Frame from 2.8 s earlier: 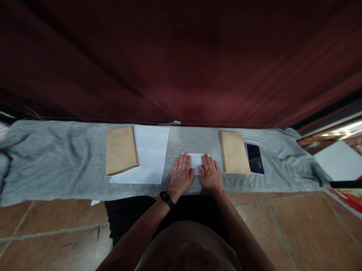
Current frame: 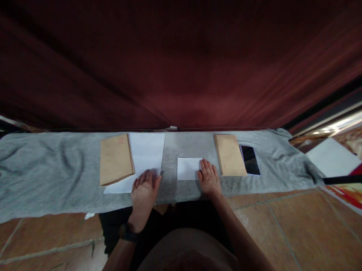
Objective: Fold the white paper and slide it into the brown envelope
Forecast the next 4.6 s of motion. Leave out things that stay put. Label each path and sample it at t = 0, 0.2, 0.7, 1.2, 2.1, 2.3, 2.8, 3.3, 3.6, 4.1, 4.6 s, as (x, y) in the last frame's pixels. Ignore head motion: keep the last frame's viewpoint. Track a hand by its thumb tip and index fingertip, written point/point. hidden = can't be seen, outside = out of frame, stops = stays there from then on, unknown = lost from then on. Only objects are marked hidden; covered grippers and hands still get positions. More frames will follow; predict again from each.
left hand: (158, 177)/(153, 172) (180, 185)/(177, 172) (194, 193)/(191, 177) (188, 191)/(188, 176) (195, 176)/(196, 164) (195, 176)/(196, 163) (192, 175)/(190, 161) (191, 175)/(187, 161) (188, 173)/(184, 160) (181, 169)/(176, 156) (175, 169)/(178, 160)
right hand: (199, 173)/(201, 161) (199, 173)/(201, 161) (200, 174)/(202, 161) (193, 184)/(193, 171) (198, 185)/(199, 172) (199, 178)/(197, 168) (197, 171)/(198, 161) (198, 167)/(197, 159) (199, 164)/(198, 157) (199, 161)/(197, 159) (205, 181)/(196, 178)

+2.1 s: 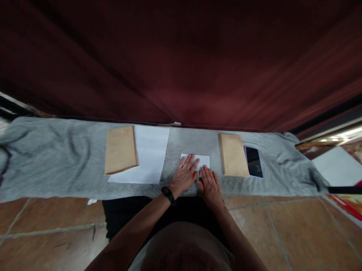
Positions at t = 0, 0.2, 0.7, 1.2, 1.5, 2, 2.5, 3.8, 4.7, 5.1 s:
left hand: (197, 172)/(199, 160) (197, 172)/(199, 160) (194, 171)/(193, 158) (193, 171)/(190, 157) (191, 169)/(187, 156) (185, 164)/(180, 151) (178, 164)/(181, 155) (188, 169)/(187, 155) (184, 173)/(190, 170) (176, 163)/(180, 158)
right hand: (200, 181)/(201, 169) (201, 175)/(199, 164) (200, 168)/(201, 158) (201, 164)/(201, 156) (202, 161)/(201, 155) (202, 158)/(200, 156) (206, 179)/(198, 174) (199, 171)/(206, 159) (203, 176)/(201, 167) (209, 168)/(210, 168)

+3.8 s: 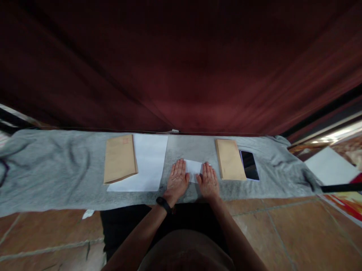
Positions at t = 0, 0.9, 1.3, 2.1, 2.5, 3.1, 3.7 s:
folded white paper: (195, 172) (196, 171) (197, 177) (198, 177) (198, 179) (201, 177) (201, 177)
brown envelope: (119, 158) (119, 158) (119, 158) (114, 158) (93, 162) (166, 171) (174, 172)
left hand: (187, 174)/(185, 161) (183, 179)/(188, 176) (175, 169)/(178, 164) (111, 168)/(101, 166) (112, 170)/(105, 169) (174, 181)/(168, 182) (185, 194)/(184, 193)
right hand: (198, 176)/(204, 164) (202, 181)/(199, 172) (207, 173)/(208, 173) (206, 175)/(211, 165) (207, 175)/(211, 164) (188, 178)/(185, 177) (189, 177)/(187, 175)

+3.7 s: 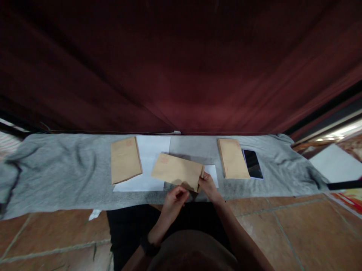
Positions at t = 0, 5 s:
brown envelope: (178, 172) (184, 183)
left hand: (190, 192)/(188, 192) (180, 191)/(185, 170)
right hand: (192, 176)/(191, 174) (200, 173)/(196, 173)

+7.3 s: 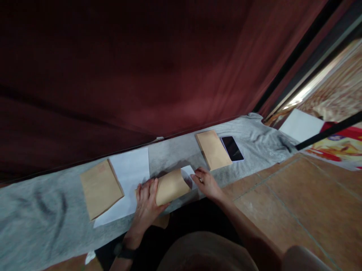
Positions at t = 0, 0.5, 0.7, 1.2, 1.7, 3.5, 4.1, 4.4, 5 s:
brown envelope: (165, 189) (168, 188) (168, 188) (169, 188) (171, 187) (177, 166) stops
left hand: (168, 199)/(156, 179) (170, 198)/(158, 178) (171, 200)/(160, 178) (173, 198)/(163, 177) (171, 197)/(164, 177) (174, 190)/(174, 177) (174, 190)/(176, 182) (179, 173)/(181, 163) (182, 153)/(184, 145)
right hand: (193, 175)/(193, 182) (188, 175)/(191, 185) (189, 175)/(191, 184) (189, 180)/(188, 183) (191, 179)/(192, 169) (191, 185)/(194, 190) (191, 187)/(185, 182) stops

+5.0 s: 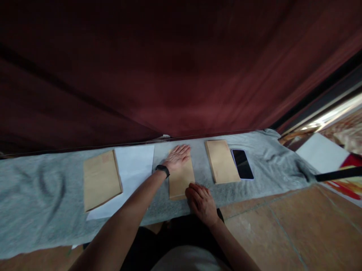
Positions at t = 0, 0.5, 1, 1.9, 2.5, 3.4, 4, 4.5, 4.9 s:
left hand: (188, 158)/(191, 150) (191, 179)/(195, 168) (184, 208)/(189, 192) (174, 195)/(177, 195) (173, 193)/(176, 194) (177, 211)/(180, 195) (189, 178)/(193, 168) (188, 161)/(190, 152) (186, 184)/(189, 172)
right hand: (192, 199)/(186, 190) (192, 200)/(187, 191) (193, 201)/(188, 192) (188, 198)/(183, 190) (190, 207)/(188, 192) (185, 209)/(182, 195) (188, 208)/(184, 195) stops

